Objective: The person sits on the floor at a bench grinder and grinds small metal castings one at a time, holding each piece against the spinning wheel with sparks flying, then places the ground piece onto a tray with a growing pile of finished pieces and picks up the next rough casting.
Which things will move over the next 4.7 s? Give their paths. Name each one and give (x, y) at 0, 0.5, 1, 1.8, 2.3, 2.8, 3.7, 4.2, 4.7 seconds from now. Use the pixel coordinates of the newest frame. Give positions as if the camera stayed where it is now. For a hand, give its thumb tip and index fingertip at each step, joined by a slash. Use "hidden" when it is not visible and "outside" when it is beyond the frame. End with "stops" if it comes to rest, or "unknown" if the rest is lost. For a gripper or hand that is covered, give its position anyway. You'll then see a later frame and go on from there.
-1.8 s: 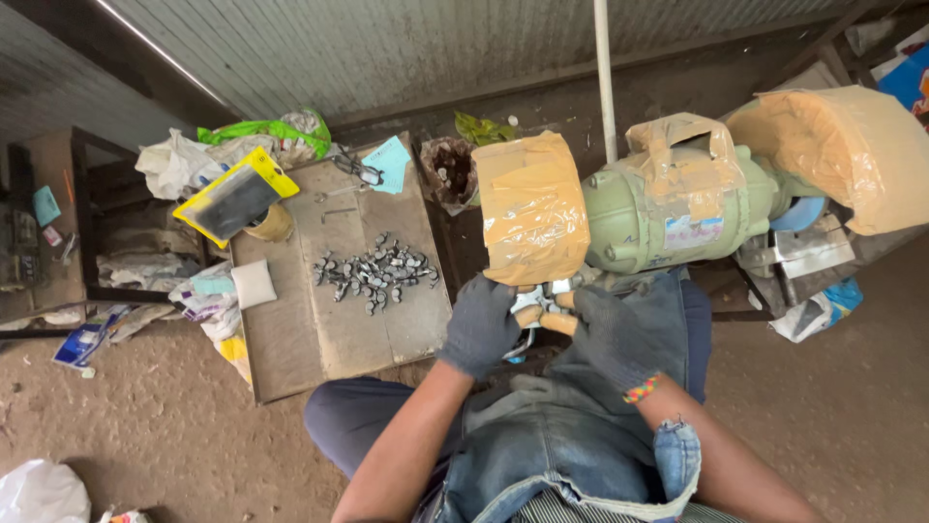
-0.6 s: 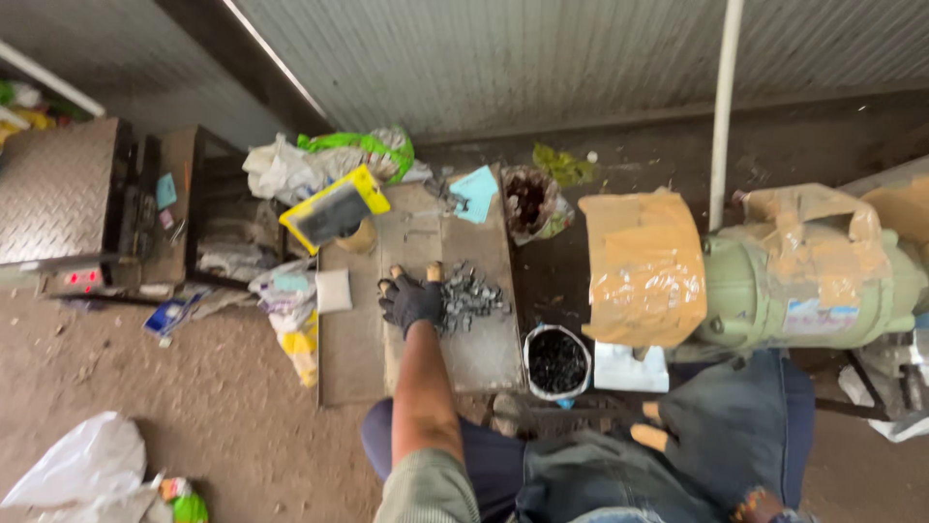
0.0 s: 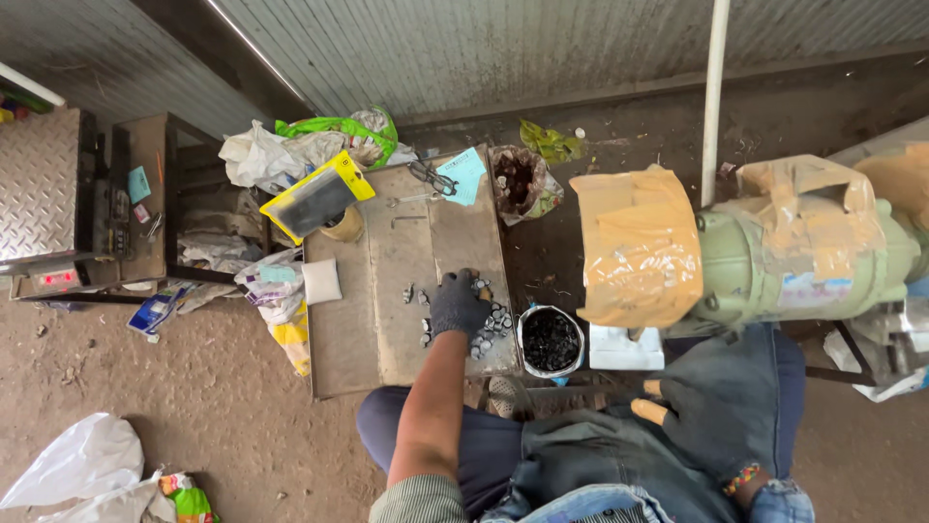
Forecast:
handful of metal castings: (454, 295) (457, 308) (545, 461) hidden hidden hidden (574, 447) (564, 435) hidden
small metal casting: hidden hidden (582, 420) (619, 336) (619, 337) (618, 370) hidden hidden hidden
small metal casting: hidden hidden hidden hidden hidden hidden hidden (623, 412) (660, 388)
left hand: (492, 284)/(478, 263) (457, 272)/(464, 272) (559, 402)/(581, 417) (601, 340)/(597, 326) (597, 345)/(599, 331) (603, 376)/(595, 361) (583, 429)/(572, 375) (560, 390)/(586, 403) (554, 404)/(548, 404)
right hand: (637, 403)/(648, 383) (623, 416)/(636, 395) (578, 436)/(572, 414) (622, 362)/(632, 335) (628, 354)/(629, 331) (619, 391)/(623, 364) (593, 460)/(575, 389) (629, 415)/(604, 406) (655, 408)/(655, 398)

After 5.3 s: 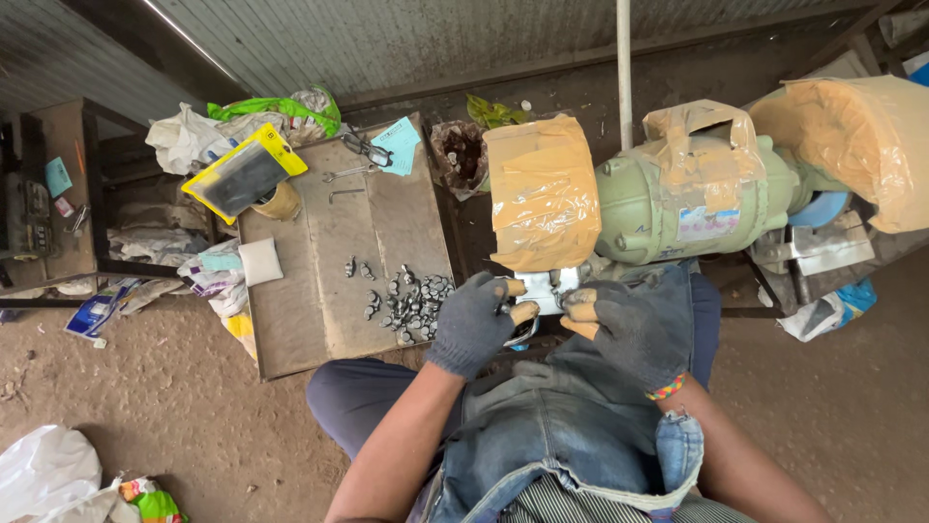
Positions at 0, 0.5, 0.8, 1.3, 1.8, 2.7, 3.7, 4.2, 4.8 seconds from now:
handful of metal castings: hidden hidden hidden hidden (488, 402) hidden (491, 383) (506, 384) (498, 371)
small metal casting: (563, 302) (558, 292) (558, 293) (549, 289) hidden hidden hidden hidden hidden
left hand: (535, 308)/(521, 288) (530, 299)/(533, 280) (530, 307)/(528, 290) (520, 306)/(522, 292) (486, 340)/(507, 367) (528, 294)/(527, 278) (501, 353)/(498, 340) (474, 321)/(516, 309) (492, 309)/(509, 316)
right hand: (569, 329)/(574, 310) (557, 309)/(560, 279) (576, 295)/(562, 276) (559, 298)/(554, 274) (524, 379)/(508, 342) (557, 305)/(569, 289) (522, 376)/(519, 338) (512, 376)/(506, 344) (553, 333)/(556, 305)

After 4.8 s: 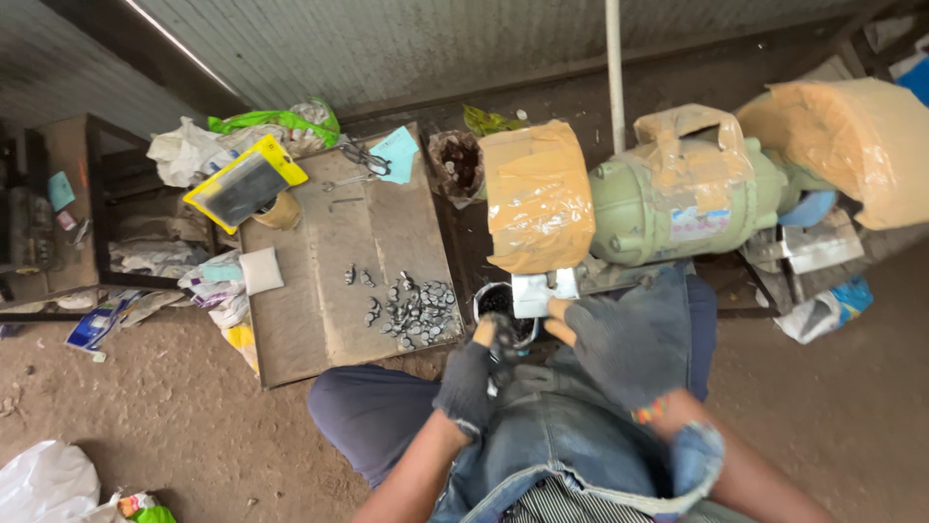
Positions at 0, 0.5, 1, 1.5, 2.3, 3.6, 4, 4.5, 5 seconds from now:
left hand: (491, 313)/(508, 320) (547, 298)/(536, 275) (523, 300)/(530, 285) (532, 319)/(535, 303) (470, 336)/(494, 337) (536, 329)/(534, 319) (497, 375)/(490, 334) (539, 316)/(524, 285) (524, 303)/(526, 288)
right hand: (552, 335)/(554, 307) (557, 317)/(565, 296) (560, 318)/(558, 287) (552, 324)/(545, 307) (541, 356)/(548, 326) (545, 337)/(552, 316) (523, 394)/(511, 353) (557, 313)/(566, 290) (560, 309)/(555, 288)

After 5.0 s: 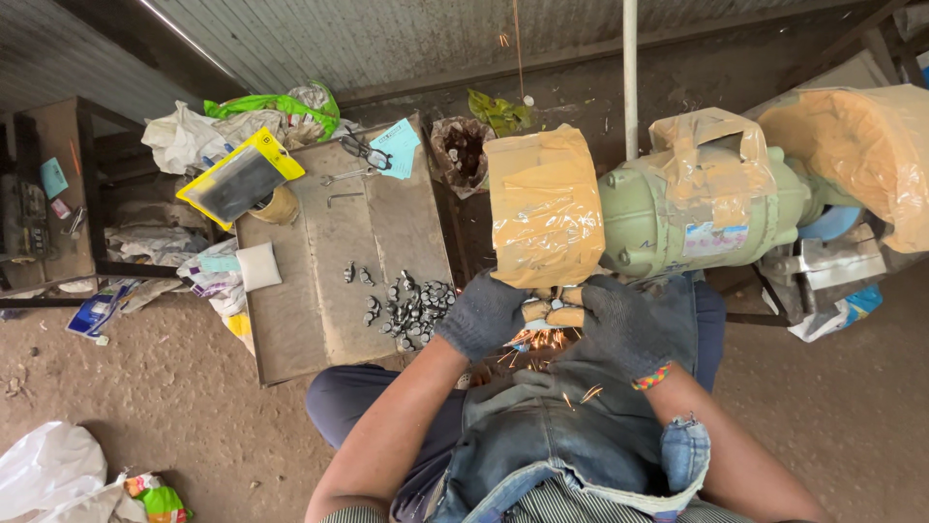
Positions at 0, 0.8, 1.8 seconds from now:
left hand: (527, 308)/(529, 291) (420, 320)/(420, 289) (539, 319)/(526, 303)
right hand: (564, 316)/(559, 294) (544, 367)/(552, 350) (562, 329)/(568, 304)

